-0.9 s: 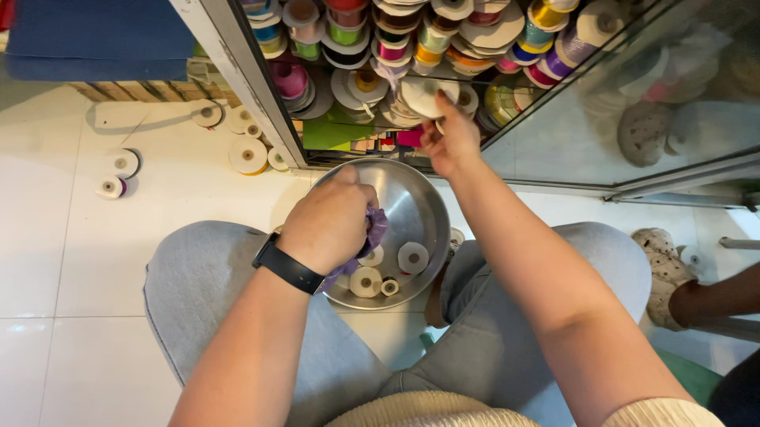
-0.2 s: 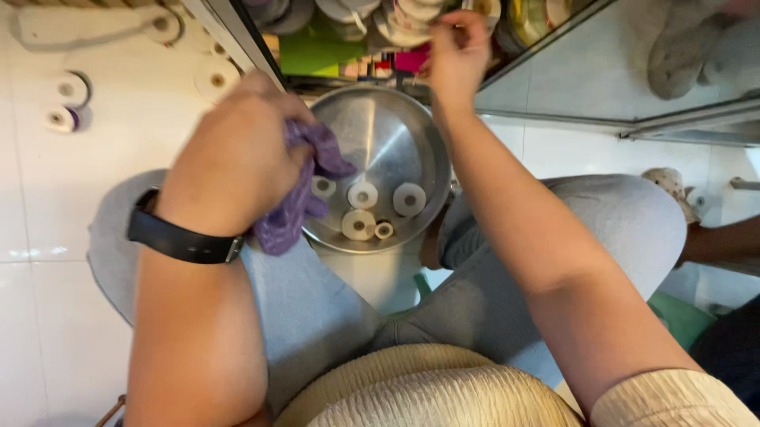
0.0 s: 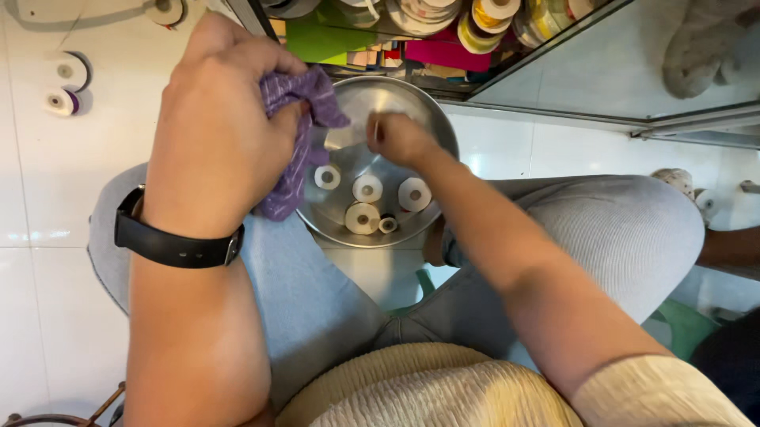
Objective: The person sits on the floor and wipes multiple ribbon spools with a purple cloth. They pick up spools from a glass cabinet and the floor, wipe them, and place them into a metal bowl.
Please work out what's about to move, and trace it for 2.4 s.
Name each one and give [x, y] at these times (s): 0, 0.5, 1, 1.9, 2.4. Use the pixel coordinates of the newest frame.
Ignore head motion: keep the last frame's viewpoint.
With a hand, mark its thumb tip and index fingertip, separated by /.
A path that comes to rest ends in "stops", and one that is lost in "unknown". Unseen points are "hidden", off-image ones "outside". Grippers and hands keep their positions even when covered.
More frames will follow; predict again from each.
purple cloth: [299, 130] [312, 117] [389, 50] [395, 61] [443, 117]
white ribbon spool: [413, 195] [392, 184] [471, 43] [474, 51] [471, 24]
left hand: [293, 119]/[304, 78] [301, 110]/[311, 69] [366, 65]/[361, 12] [377, 67]/[390, 30] [439, 90]/[456, 52]
right hand: [379, 140]/[369, 146] [386, 207]/[401, 192] [462, 0]/[418, 1] [454, 43]/[418, 11] [457, 41]/[403, 25]

